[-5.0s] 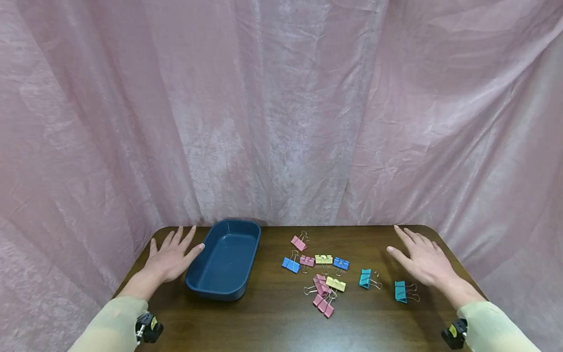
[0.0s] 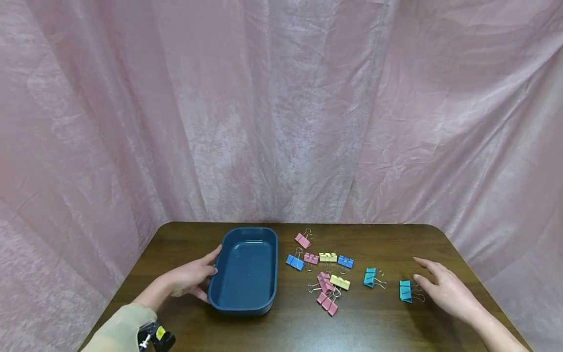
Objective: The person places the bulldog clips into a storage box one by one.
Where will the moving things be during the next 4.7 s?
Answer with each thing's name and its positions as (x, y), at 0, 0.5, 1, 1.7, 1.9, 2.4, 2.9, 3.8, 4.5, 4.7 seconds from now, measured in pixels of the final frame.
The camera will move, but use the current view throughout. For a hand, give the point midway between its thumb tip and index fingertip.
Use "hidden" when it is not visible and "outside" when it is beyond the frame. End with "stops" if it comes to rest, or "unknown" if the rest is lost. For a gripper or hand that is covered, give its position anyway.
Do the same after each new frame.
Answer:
teal bulldog clip: (406, 290) (406, 290) (406, 290) (407, 290) (406, 290) (407, 293) (409, 290) (379, 249) (338, 238) (327, 236)
right hand: (409, 265) (424, 270) (416, 282) (413, 284) (413, 283) (412, 283) (413, 278) (384, 243) (342, 232) (331, 230)

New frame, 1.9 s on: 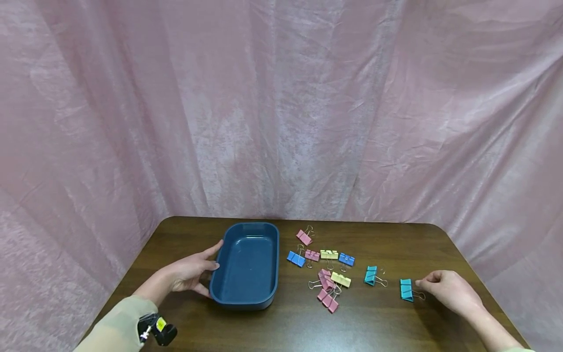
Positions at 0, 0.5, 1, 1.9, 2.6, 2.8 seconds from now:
teal bulldog clip: (407, 289) (408, 292) (410, 289) (381, 248) (340, 236) (329, 234)
right hand: (414, 282) (413, 282) (414, 277) (386, 242) (343, 229) (333, 227)

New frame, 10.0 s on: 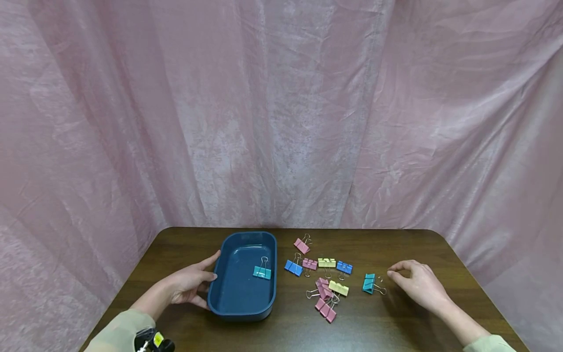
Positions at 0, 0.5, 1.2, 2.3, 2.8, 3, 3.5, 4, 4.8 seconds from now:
teal bulldog clip: (369, 283) (369, 283) (369, 283) (369, 283) (370, 282) (369, 282) (373, 286) (372, 287) (374, 266)
right hand: (384, 271) (385, 271) (382, 275) (378, 277) (377, 276) (377, 276) (380, 276) (376, 275) (376, 256)

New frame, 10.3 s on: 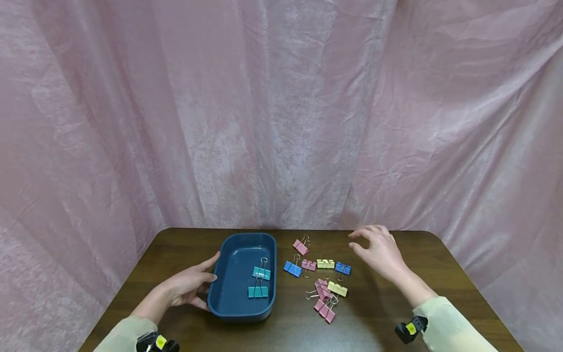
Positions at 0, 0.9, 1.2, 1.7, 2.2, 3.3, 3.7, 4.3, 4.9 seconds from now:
right hand: (347, 240) (353, 247) (352, 250) (350, 256) (348, 264) (342, 267) stops

